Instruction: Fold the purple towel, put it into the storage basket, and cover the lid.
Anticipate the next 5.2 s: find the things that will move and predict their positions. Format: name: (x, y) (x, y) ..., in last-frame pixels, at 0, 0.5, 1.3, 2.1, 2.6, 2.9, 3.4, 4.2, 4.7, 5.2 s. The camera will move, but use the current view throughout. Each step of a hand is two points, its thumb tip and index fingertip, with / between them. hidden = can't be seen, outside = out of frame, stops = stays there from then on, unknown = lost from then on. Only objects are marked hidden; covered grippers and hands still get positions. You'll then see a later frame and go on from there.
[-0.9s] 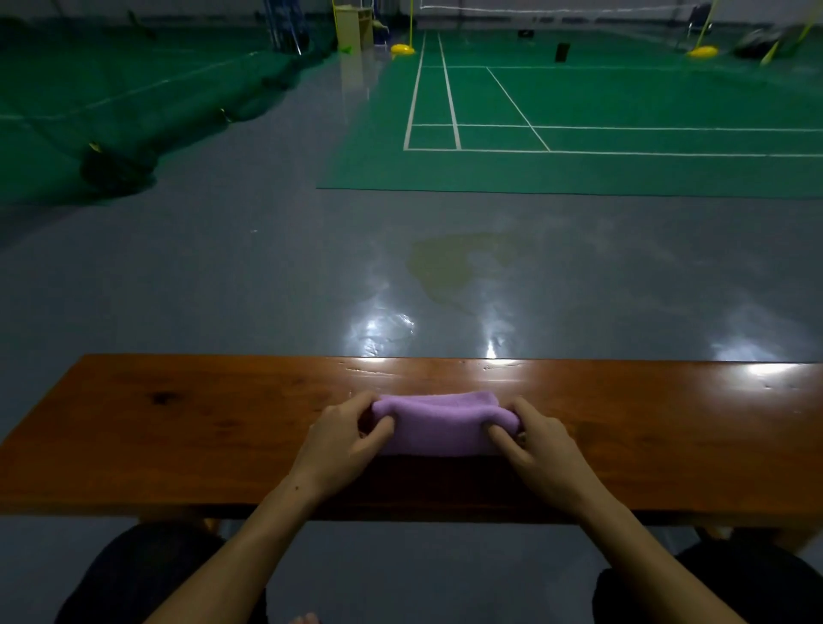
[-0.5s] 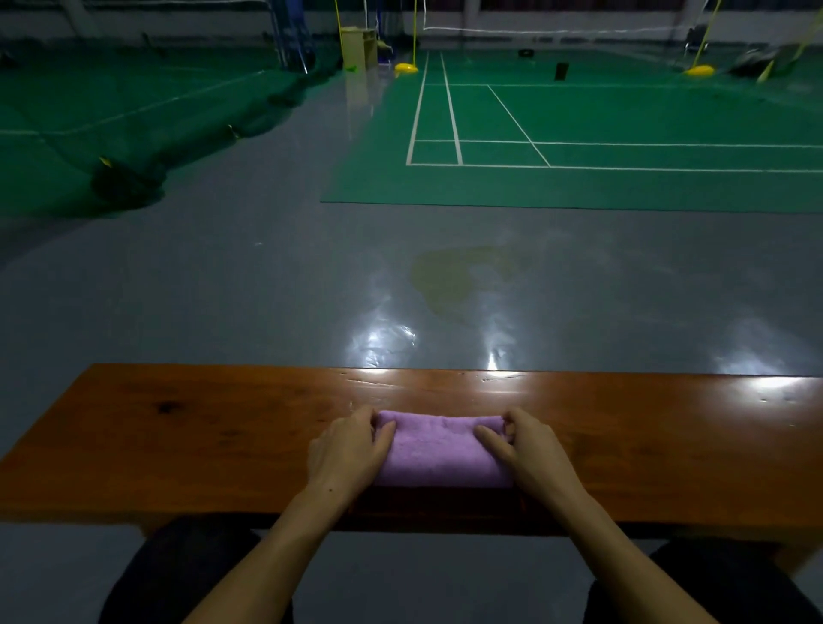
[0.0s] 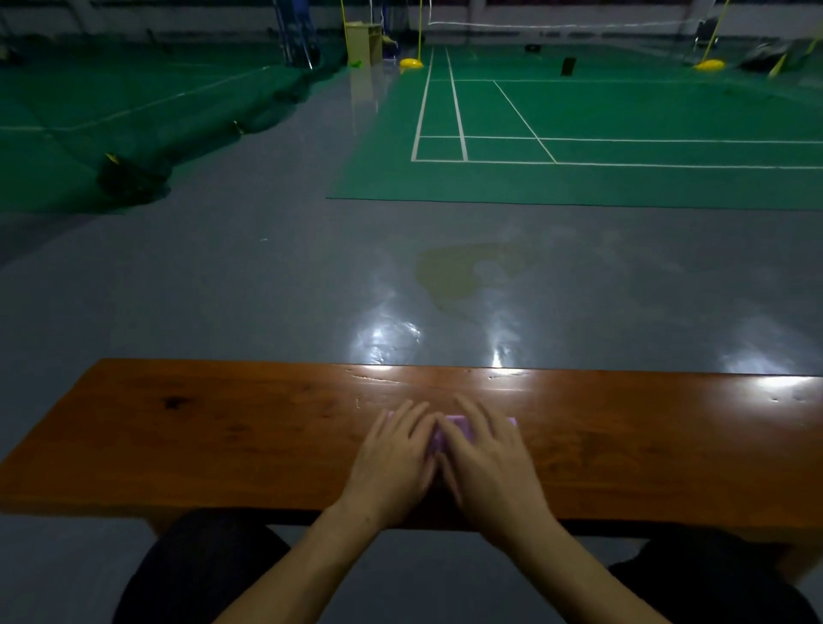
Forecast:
purple towel: (449, 435) (437, 446) (438, 460) (335, 408) outside outside outside outside outside outside
left hand: (437, 444)/(437, 411) (419, 427)/(394, 402) (415, 416)/(401, 402) (281, 376)/(271, 368) outside outside outside outside outside outside
right hand: (445, 458)/(449, 415) (473, 442)/(470, 417) (434, 454)/(444, 427) (384, 427)/(370, 400) outside outside outside outside outside outside

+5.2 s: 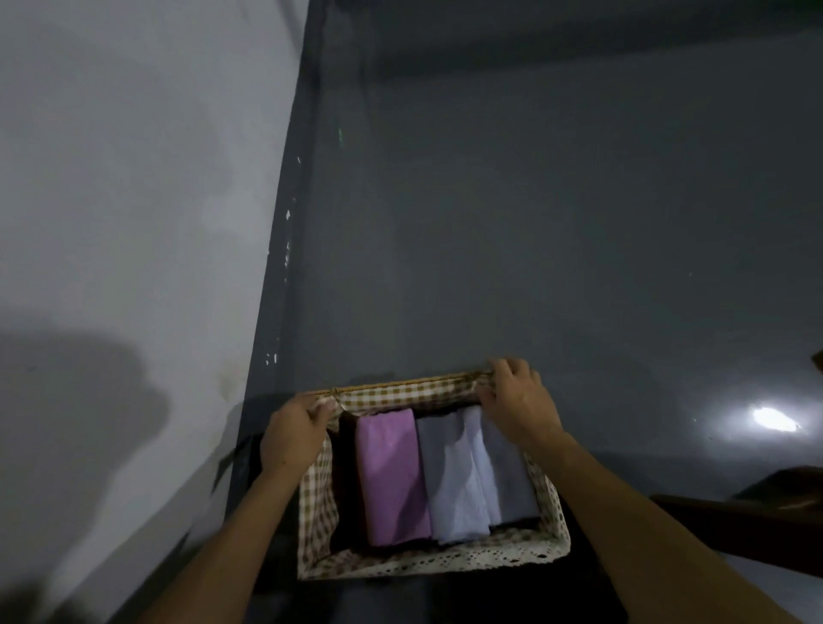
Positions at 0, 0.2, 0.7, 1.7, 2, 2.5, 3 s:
woven wicker basket lid: (399, 382) (401, 381) (407, 342) (401, 352) (410, 426) (421, 480) (425, 461)
left hand: (328, 402)/(321, 402) (323, 387)/(311, 395) (321, 391)/(306, 385) (334, 390)/(277, 362) (315, 473)/(258, 438) (339, 570)/(303, 544) (337, 540)/(321, 532)
right hand: (481, 391)/(494, 374) (485, 381)/(494, 375) (504, 373)/(498, 372) (514, 328)/(531, 309) (542, 399)/(560, 390) (534, 506)/(559, 486) (540, 505)/(556, 486)

